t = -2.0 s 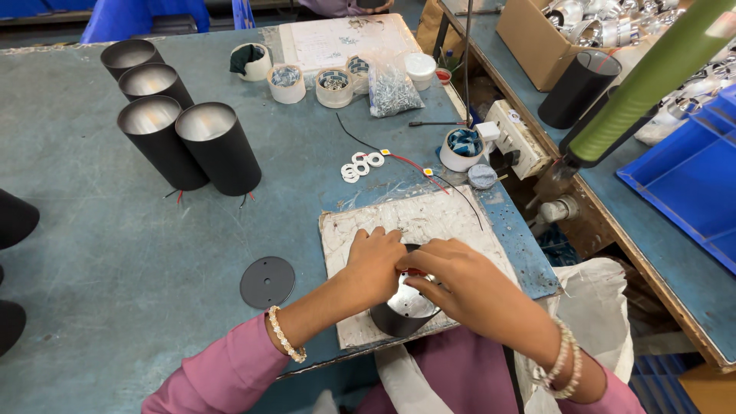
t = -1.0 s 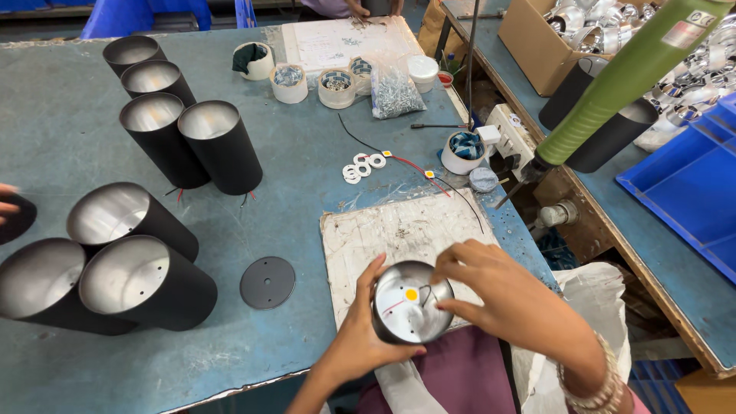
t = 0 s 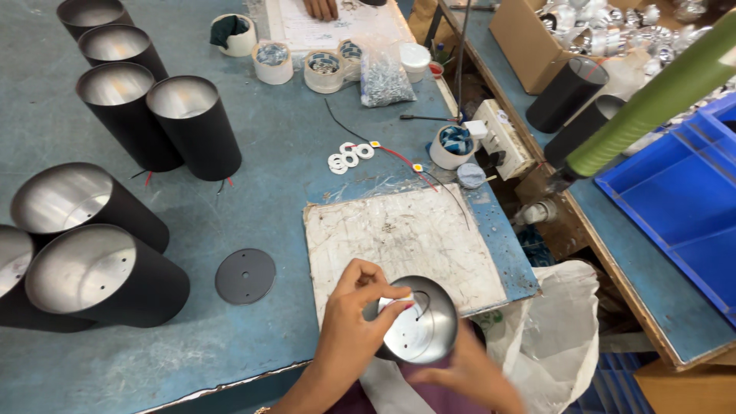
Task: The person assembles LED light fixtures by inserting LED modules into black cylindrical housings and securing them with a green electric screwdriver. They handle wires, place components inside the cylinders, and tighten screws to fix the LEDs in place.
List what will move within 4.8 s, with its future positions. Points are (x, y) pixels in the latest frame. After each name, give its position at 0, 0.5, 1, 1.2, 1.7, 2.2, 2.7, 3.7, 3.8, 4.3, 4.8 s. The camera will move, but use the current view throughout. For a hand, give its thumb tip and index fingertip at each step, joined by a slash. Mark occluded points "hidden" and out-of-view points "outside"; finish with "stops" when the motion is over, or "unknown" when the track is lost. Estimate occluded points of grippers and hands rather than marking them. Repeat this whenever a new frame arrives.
black cylindrical housing: (414, 322) (387, 290) stops
LED module with red and black wires: (397, 304) (377, 270) (370, 267) (370, 265) (375, 262) (371, 262) (380, 259) (382, 256) stops
left hand: (410, 306)/(406, 291) (385, 277)/(389, 260) (374, 271)/(372, 258) (371, 270)/(370, 259) (378, 265)/(379, 261) (372, 264)/(374, 254) (377, 261)/(379, 256) stops
right hand: (406, 377)/(428, 296) (381, 341)/(399, 270) (558, 209)/(539, 210) (510, 181)/(513, 173) (494, 175)/(499, 171) (487, 171)/(485, 168) (501, 170)/(503, 165) (489, 178)/(484, 171) (493, 176)/(486, 169) (489, 169)/(485, 170) (500, 169)/(494, 174)

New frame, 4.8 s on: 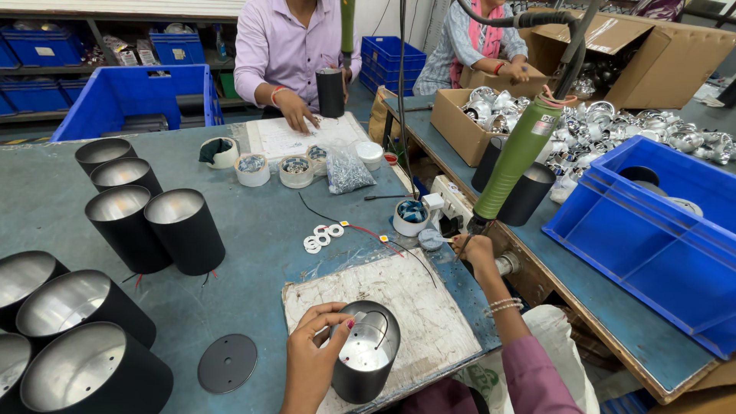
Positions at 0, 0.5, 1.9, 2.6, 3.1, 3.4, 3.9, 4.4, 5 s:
small paste applicator stick: hidden (481, 282) (365, 323) (371, 320) (376, 312) (375, 309) (371, 307) (372, 289) (499, 227)
left hand: (349, 323)/(351, 321) (345, 328)/(350, 334) (338, 314)/(353, 323) (342, 313)/(359, 300) (341, 313)/(358, 300) (339, 316)/(354, 324) (341, 318)/(349, 332) (343, 318)/(347, 331) (339, 322)/(344, 313)
right hand: (450, 229)/(447, 235) (502, 287)/(490, 285) (385, 350)/(377, 332) (410, 349)/(388, 323) (403, 313)/(394, 306) (394, 306)/(387, 305) (388, 295)/(384, 293) (388, 283)/(384, 278) (516, 228)/(512, 223)

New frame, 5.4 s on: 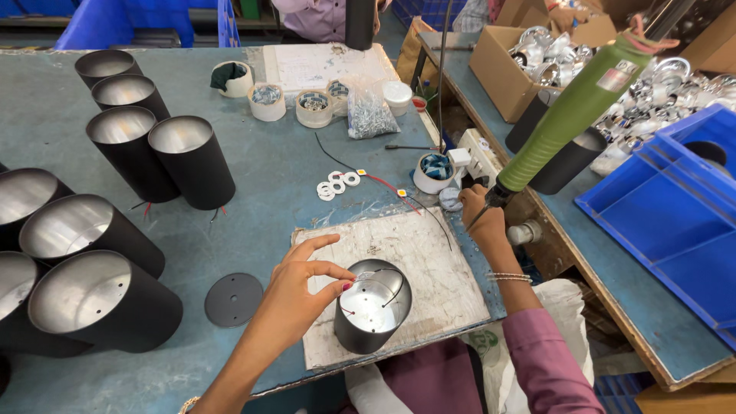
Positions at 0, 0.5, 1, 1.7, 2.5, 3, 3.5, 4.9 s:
black cylindrical housing: (371, 306) (371, 306) (371, 306) (372, 306) (392, 330) (394, 341) stops
LED module with red and black wires: (359, 278) (366, 281) (356, 286) (366, 290) (393, 324) (389, 329) stops
left hand: (346, 287)/(351, 279) (356, 286)/(363, 278) (344, 296)/(343, 289) (357, 295)/(353, 291) (371, 325)/(374, 322) (373, 328)/(379, 327) (374, 331)/(378, 330) (383, 345)/(383, 328)
right hand: (463, 195)/(460, 194) (504, 237)/(493, 223) (397, 292)/(394, 286) (394, 301)/(400, 296) (409, 335)/(409, 326) (408, 351)/(408, 341) (404, 349)/(403, 337) (410, 346)/(412, 337)

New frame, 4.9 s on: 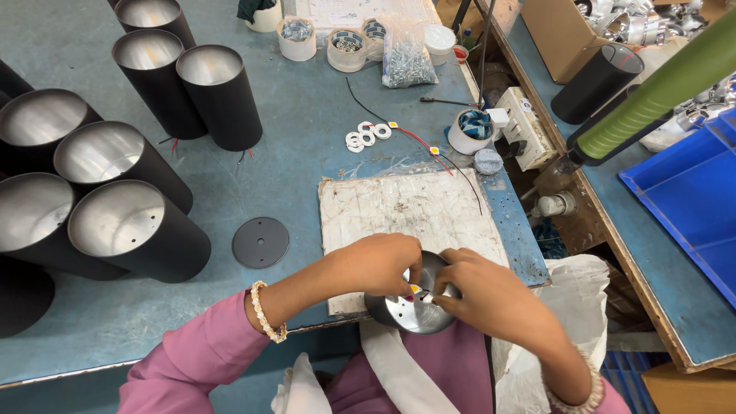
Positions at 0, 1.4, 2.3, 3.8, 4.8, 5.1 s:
left hand: (408, 300)/(409, 284) (405, 297)/(407, 280) (404, 297)/(408, 279) (418, 283)/(421, 269) (417, 282)/(418, 268) (405, 286)/(409, 271)
right hand: (438, 303)/(439, 295) (453, 312)/(423, 291) (451, 304)/(439, 283) (444, 307)/(432, 301) stops

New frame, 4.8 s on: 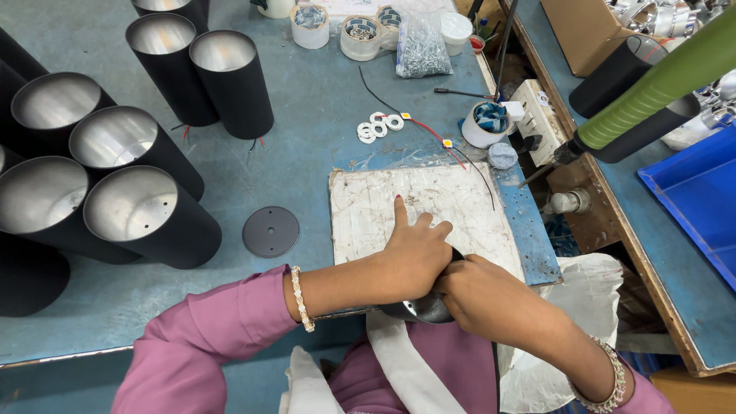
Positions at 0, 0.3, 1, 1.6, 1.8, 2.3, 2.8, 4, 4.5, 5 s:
left hand: (428, 275)/(429, 261) (415, 279)/(420, 264) (413, 274)/(417, 262) (417, 272)/(418, 259) (419, 275)/(418, 260) (418, 273)/(420, 260) (416, 271)/(418, 259) (422, 275)/(420, 261) (423, 276)/(419, 260) (432, 279)/(430, 274)
right hand: (453, 298)/(444, 300) (455, 298)/(441, 297) (452, 294)/(448, 300) (445, 291)/(439, 294) (443, 290)/(434, 285) (445, 295)/(436, 297) (453, 298)/(439, 293) (443, 350)/(427, 286) (435, 342)/(434, 308) (427, 330)/(421, 287)

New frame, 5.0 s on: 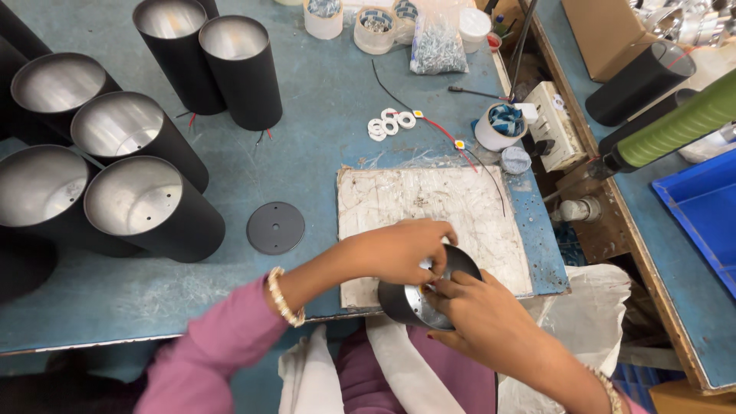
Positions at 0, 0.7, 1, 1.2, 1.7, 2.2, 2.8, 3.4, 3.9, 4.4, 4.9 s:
black cylindrical housing: (425, 290) (399, 261) (401, 258) (399, 256) (404, 259) (396, 260) (412, 275) (412, 290) stops
LED module with red and black wires: (428, 287) (393, 264) (395, 260) (393, 259) (396, 260) (398, 261) (404, 278) hidden hidden hidden hidden
white plastic LED holder ring: (390, 126) (390, 126) (390, 126) (390, 124) (410, 206) (396, 260) (404, 278) (412, 292) (409, 292) hidden hidden
left hand: (439, 287)/(436, 281) (409, 306)/(365, 231) (410, 301)/(361, 233) (410, 298)/(361, 230) (413, 303)/(365, 232) (413, 304)/(367, 230) (423, 314)/(370, 244) (393, 286)/(399, 267) (398, 285)/(409, 269) (408, 291)/(415, 277) (396, 284)/(404, 270)
right hand: (432, 340)/(427, 295) (450, 249)/(442, 228) (397, 143)/(389, 115) (390, 130)/(380, 109) (428, 224)/(417, 199) (400, 278)/(395, 241) (404, 327)/(401, 286) (394, 334)/(394, 293) (395, 332)/(396, 289) (395, 332)/(393, 289) (393, 332)/(398, 282)

